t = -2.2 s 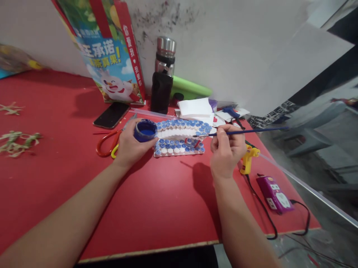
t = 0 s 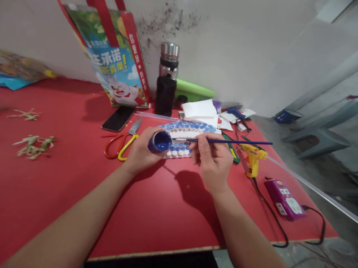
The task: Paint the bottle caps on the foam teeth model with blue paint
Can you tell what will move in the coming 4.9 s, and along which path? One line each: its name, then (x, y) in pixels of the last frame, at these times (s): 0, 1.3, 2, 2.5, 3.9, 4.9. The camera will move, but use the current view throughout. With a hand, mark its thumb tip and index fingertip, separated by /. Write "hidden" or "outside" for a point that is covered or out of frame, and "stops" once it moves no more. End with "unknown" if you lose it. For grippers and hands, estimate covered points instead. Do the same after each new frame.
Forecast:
small jar of blue paint: (160, 142) (168, 151) (166, 148) (165, 146) (152, 136) (153, 135)
thin blue paintbrush: (223, 141) (206, 142) (217, 137) (217, 137) (205, 141) (195, 144)
left hand: (168, 149)/(164, 133) (168, 159)/(173, 141) (170, 156)/(171, 139) (170, 154)/(169, 138) (163, 141)/(153, 129) (163, 143)/(154, 129)
right hand: (201, 139)/(199, 141) (182, 146)/(182, 150) (198, 135)/(198, 144) (195, 139)/(196, 145) (187, 141)/(186, 148) (179, 146)/(179, 150)

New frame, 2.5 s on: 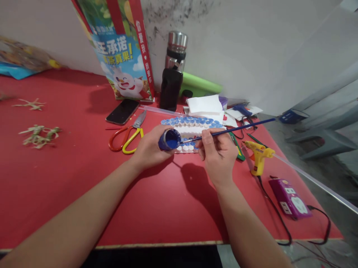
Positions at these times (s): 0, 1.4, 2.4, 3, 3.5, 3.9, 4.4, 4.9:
small jar of blue paint: (169, 140) (157, 129) stops
thin blue paintbrush: (227, 131) (213, 136) (202, 139) (201, 138) (203, 138) (205, 137) (206, 137) (203, 138)
left hand: (175, 148)/(174, 131) (167, 135)/(158, 121) stops
right hand: (203, 132)/(203, 139) (193, 135)/(192, 142) (185, 139)/(184, 144) (185, 139)/(185, 143) (188, 138)/(187, 142) (189, 137)/(189, 142) (188, 137)/(188, 142) (186, 138)/(185, 143)

